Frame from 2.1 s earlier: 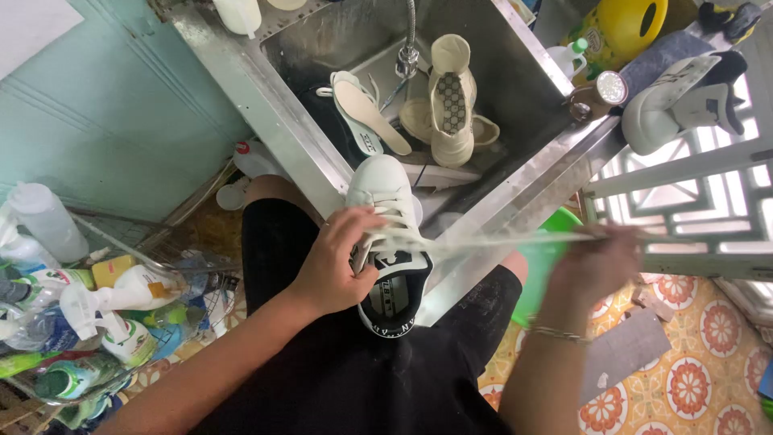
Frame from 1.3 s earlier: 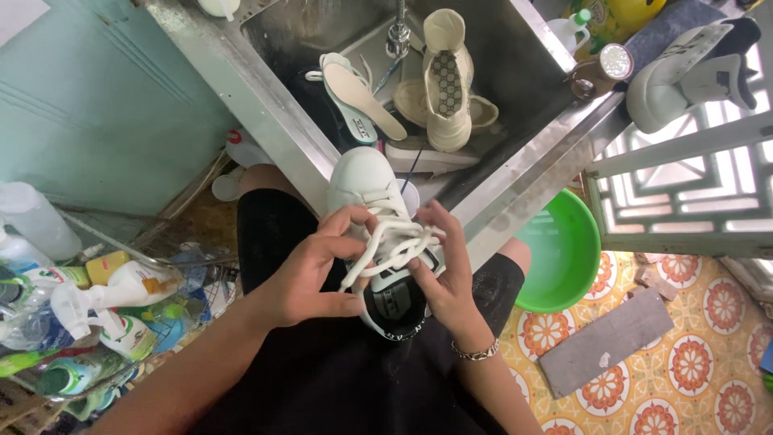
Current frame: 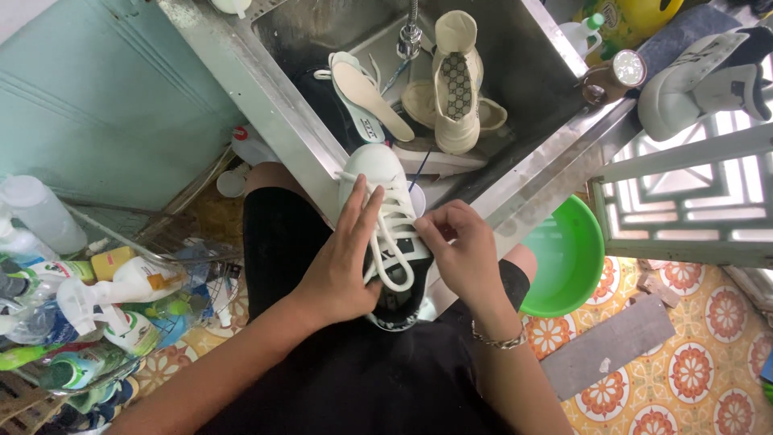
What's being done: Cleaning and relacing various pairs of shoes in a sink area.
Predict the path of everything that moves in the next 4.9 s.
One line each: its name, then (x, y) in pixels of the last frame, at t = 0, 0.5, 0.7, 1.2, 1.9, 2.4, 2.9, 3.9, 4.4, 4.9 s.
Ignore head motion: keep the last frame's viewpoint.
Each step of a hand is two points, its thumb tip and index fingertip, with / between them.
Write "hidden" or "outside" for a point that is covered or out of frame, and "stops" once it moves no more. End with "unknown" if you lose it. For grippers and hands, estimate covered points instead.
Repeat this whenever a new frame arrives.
white sneaker with black lining: (389, 236) (400, 231) (405, 235) (400, 225) (401, 228) (403, 229) (407, 224) (414, 231) (411, 227) (404, 227)
white shoelace: (390, 236) (416, 229) (427, 233) (426, 224) (430, 238) (423, 238) (429, 223) (429, 235) (430, 234) (423, 230)
left hand: (388, 279)/(380, 188) (347, 243)/(381, 205) (373, 231)/(388, 205) (413, 276)/(385, 248) (396, 236)/(403, 223) (405, 244)/(408, 235) (427, 260)/(430, 233) (405, 253)/(395, 252) (413, 275)/(408, 258) (384, 264)/(379, 256)
right hand: (420, 222)/(425, 224) (455, 269)/(471, 282) (498, 237)/(506, 259) (465, 258)/(427, 260) (558, 265)/(522, 306) (500, 267)/(507, 275) (409, 273)/(427, 253) (386, 281)/(412, 253) (403, 278)/(414, 253) (395, 273)/(400, 252)

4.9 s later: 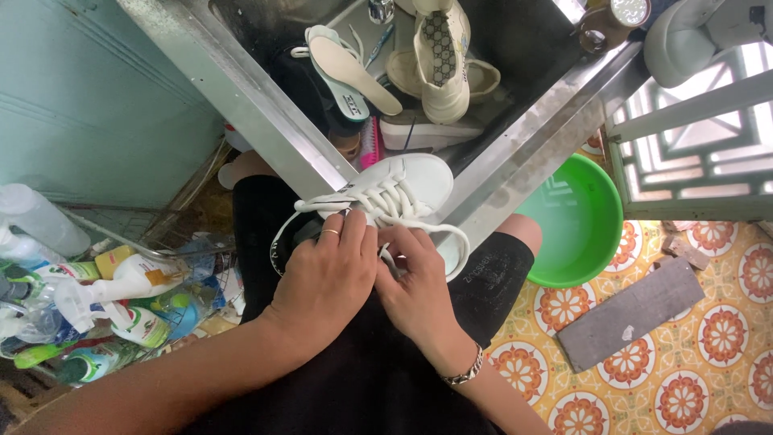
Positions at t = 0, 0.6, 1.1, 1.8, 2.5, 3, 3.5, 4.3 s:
white sneaker with black lining: (377, 211) (372, 218) (368, 221) (371, 223) (371, 226) (370, 224) (378, 222) (376, 220)
white shoelace: (396, 213) (390, 219) (386, 222) (387, 223) (398, 230) (392, 229) (396, 221) (400, 228)
left hand: (357, 251)/(350, 243) (373, 263)/(367, 255) (358, 246)/(350, 246) (364, 250)/(359, 246) (366, 251)/(361, 249) (376, 267)/(372, 265) (371, 259)/(366, 257) (379, 256)/(367, 258)
right hand: (371, 259)/(375, 238) (373, 263)/(379, 248) (386, 268)/(396, 245) (369, 261)/(371, 251) (406, 271)/(422, 300) (384, 273)/(406, 246) (379, 269)/(380, 252) (403, 283)/(404, 303)

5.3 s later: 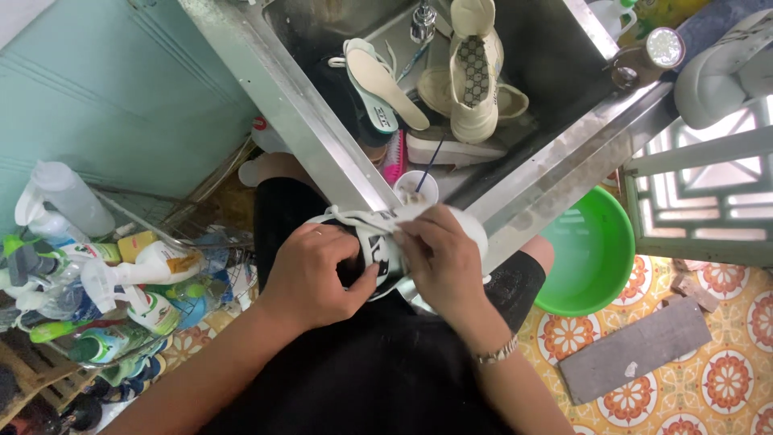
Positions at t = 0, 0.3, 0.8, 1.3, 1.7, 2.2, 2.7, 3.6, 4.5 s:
white sneaker with black lining: (386, 250) (400, 252) (414, 263) (414, 264) (419, 259) (407, 255) (415, 257) (426, 257) (415, 263)
white shoelace: (377, 224) (418, 280) (429, 289) (438, 270) (435, 277) (430, 294) (438, 284) (439, 275) (425, 289)
left hand: (375, 265)/(348, 271) (404, 277)/(374, 266) (408, 286)/(383, 268) (412, 274)/(382, 261) (411, 283)/(431, 268) (422, 289)/(421, 278) (416, 300)/(426, 304) (432, 258)/(431, 236) (430, 258)/(419, 262)
right hand: (397, 235)/(402, 229) (434, 256)/(425, 273) (505, 275)/(463, 249) (496, 251)/(515, 222) (499, 264)/(499, 295) (437, 252)/(424, 235) (447, 240)/(441, 249) (470, 220)/(470, 203) (446, 228)/(431, 239)

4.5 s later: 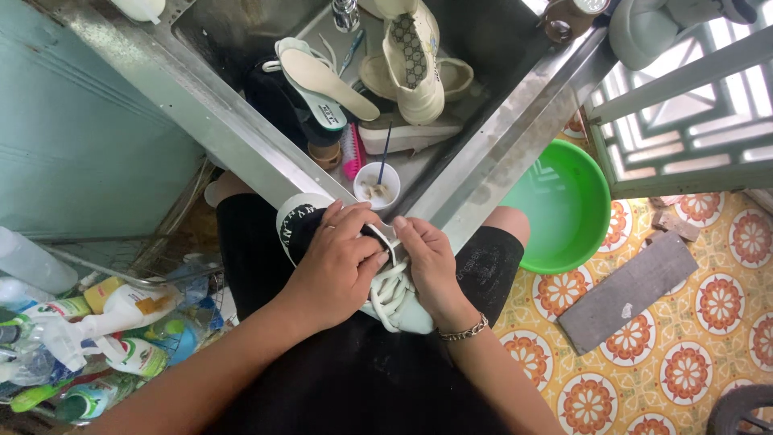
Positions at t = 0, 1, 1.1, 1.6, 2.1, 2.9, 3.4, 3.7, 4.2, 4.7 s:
white sneaker with black lining: (374, 263) (374, 238) (372, 237) (362, 228) (363, 235) (353, 238) (367, 241) (376, 241) (372, 241) (383, 236)
white shoelace: (389, 288) (385, 222) (383, 217) (355, 210) (360, 207) (337, 222) (339, 215) (352, 221) (334, 213) (381, 203)
left hand: (384, 257)/(376, 263) (382, 262)/(353, 241) (377, 255)/(358, 235) (369, 275)/(346, 238) (357, 226)/(344, 218) (313, 178)/(304, 192) (253, 152)/(247, 135) (261, 158)/(249, 177) (197, 162)/(199, 146) (363, 201)/(363, 195)
right hand: (402, 221)/(390, 235) (404, 248)/(406, 230) (400, 250)/(408, 223) (382, 268)/(407, 226) (391, 273)/(405, 227) (391, 284)/(411, 233) (404, 287)/(426, 232) (409, 286)/(431, 231) (402, 288)/(410, 231) (419, 257)/(418, 215)

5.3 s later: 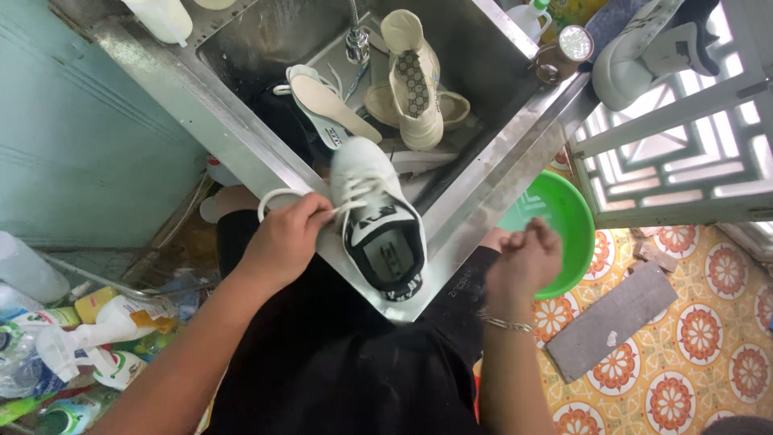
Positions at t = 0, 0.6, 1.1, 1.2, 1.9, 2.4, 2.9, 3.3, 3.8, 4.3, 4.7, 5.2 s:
white sneaker with black lining: (377, 220) (387, 223) (387, 249) (388, 249) (378, 252) (380, 255) (372, 247) (365, 258) (368, 265) (370, 267) stops
white shoelace: (356, 197) (381, 198) (393, 219) (394, 221) (380, 224) (372, 227) (364, 213) (353, 223) (353, 232) (359, 232) (367, 242) (358, 241)
left hand: (330, 216)/(328, 216) (353, 207)/(350, 211) (368, 220)/(363, 228) (368, 222)/(363, 232) (324, 207)/(344, 224) (286, 185)/(313, 194) (353, 194)/(342, 197) (361, 227)/(327, 207) (361, 236)/(327, 215) (372, 235)/(349, 207) (380, 248)/(376, 229) (358, 237)/(352, 237)
right hand: (523, 226)/(525, 221) (416, 263)/(430, 233) (419, 278)/(424, 237) (439, 255)/(427, 231) (412, 237)/(414, 235) (404, 250)/(403, 239) (393, 230)/(382, 218) (367, 257)/(368, 252) (377, 244)/(386, 242) (382, 257)/(386, 251) (392, 263)/(392, 263) (384, 252)/(384, 255)

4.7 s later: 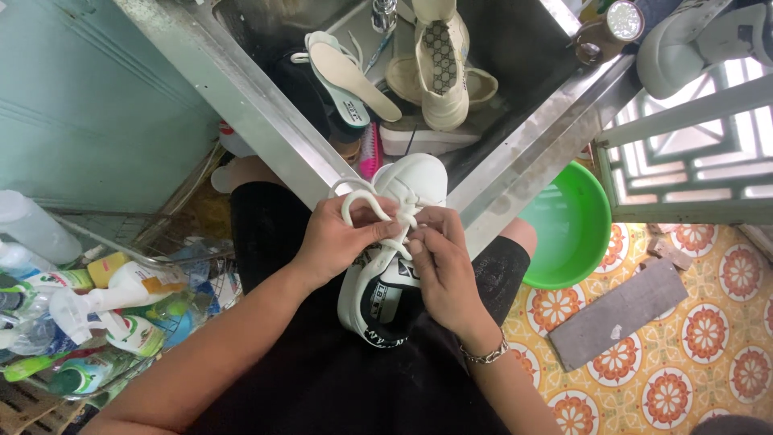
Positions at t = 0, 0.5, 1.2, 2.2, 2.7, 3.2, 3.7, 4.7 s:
white sneaker with black lining: (389, 249) (390, 247) (394, 244) (386, 240) stops
white shoelace: (384, 220) (375, 218) (389, 215) (363, 207) stops
left hand: (397, 227)/(394, 207) (375, 214)/(368, 214) (393, 217)/(395, 215) (339, 182)/(351, 195) (337, 184)/(348, 194) (367, 196)/(375, 200) (367, 193)/(375, 205) (367, 190)/(377, 207)
right hand: (410, 243)/(409, 244) (402, 232)/(402, 235) (430, 226)/(423, 232) (383, 229)/(389, 219) (386, 218)/(390, 211) (388, 223)/(393, 214) (388, 223)/(387, 213) (391, 226)/(393, 203)

